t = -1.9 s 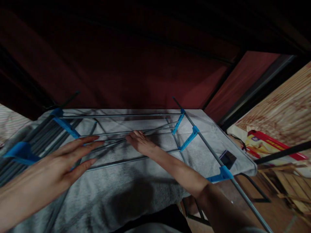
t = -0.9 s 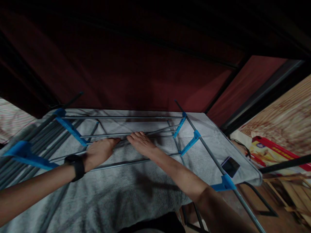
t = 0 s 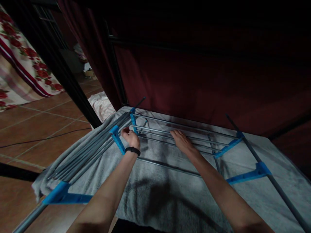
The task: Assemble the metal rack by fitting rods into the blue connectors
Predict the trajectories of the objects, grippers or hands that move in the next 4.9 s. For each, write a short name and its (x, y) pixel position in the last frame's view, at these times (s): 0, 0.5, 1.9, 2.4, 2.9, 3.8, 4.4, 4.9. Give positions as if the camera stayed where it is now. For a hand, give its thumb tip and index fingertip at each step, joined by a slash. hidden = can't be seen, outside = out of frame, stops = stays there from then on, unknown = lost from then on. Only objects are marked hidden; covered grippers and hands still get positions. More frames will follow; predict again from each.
metal rack frame with blue connectors: (168, 166) (164, 164) hidden hidden hidden (154, 160) (157, 161) (167, 161)
gray metal rod: (182, 126) (182, 126) (182, 126) (182, 126) (182, 126) (182, 126) (182, 126) (172, 130)
left hand: (131, 131)/(131, 128) (128, 117)/(137, 121) unknown
right hand: (177, 137)/(170, 135) (178, 136)/(170, 133) (139, 126)/(135, 123) (135, 125)/(135, 124) (139, 126)/(135, 122) (138, 126)/(136, 124) (139, 126)/(137, 122) (184, 143)/(182, 136)

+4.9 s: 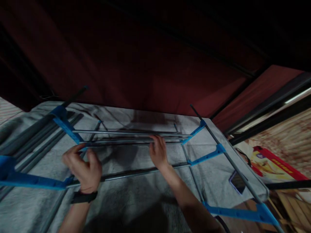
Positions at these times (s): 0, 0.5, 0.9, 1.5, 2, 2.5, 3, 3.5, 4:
metal rack frame with blue connectors: (136, 172) (143, 170) (145, 170) (143, 170) (141, 171) (137, 175) (135, 175) (136, 175) (138, 172)
gray metal rod: (136, 133) (141, 132) (141, 132) (140, 131) (138, 131) (134, 133) (135, 133) (148, 134) (143, 131)
left hand: (122, 137)/(124, 130) (152, 135)/(153, 133) (151, 134)/(151, 133) (151, 134)/(148, 133) (148, 134)/(146, 135) (140, 135)/(138, 135) (120, 136)/(124, 132) (109, 144)/(112, 141) (134, 131)/(136, 133)
right hand: (154, 143)/(150, 136) (191, 138)/(194, 131) (191, 134)/(191, 133) (191, 133)/(190, 134) (188, 133)/(188, 134) stops

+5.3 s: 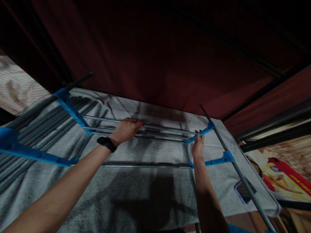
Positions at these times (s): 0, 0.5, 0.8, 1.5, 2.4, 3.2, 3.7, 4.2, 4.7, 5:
metal rack frame with blue connectors: (141, 164) (138, 167) (137, 170) (130, 171) (130, 167) (129, 167) (133, 165) (132, 165) (134, 166) (131, 167)
left hand: (141, 127)/(142, 126) (142, 130)/(142, 128) (142, 131)/(141, 130) (81, 127)/(72, 121) (82, 120)/(81, 114) (81, 123)/(79, 115) (89, 118)/(80, 110) (85, 116)/(79, 109) (88, 116)/(80, 113) (90, 120)/(86, 116)
right hand: (198, 135)/(197, 133) (200, 137)/(197, 137) (188, 146)/(193, 140) (157, 134)/(153, 129) (158, 133)/(153, 129) (158, 133)/(153, 129) (158, 131)/(154, 128) (139, 129)/(132, 125) stops

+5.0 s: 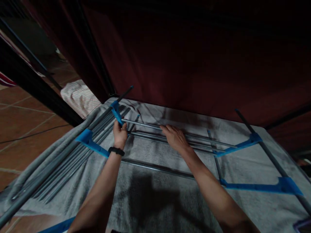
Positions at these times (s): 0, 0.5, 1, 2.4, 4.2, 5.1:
metal rack frame with blue connectors: (158, 168) (159, 169) (159, 169) (160, 170) (164, 168) (162, 169)
left hand: (127, 123)/(125, 120) (125, 123)/(124, 120) (126, 123)/(126, 121) (126, 123)/(126, 121) (127, 126)/(121, 119) (130, 129)/(129, 126)
right hand: (167, 133)/(160, 128) (166, 134)/(160, 128) (164, 134)/(160, 130) (164, 133)/(160, 129) (163, 135)/(160, 128) (154, 139)/(152, 135)

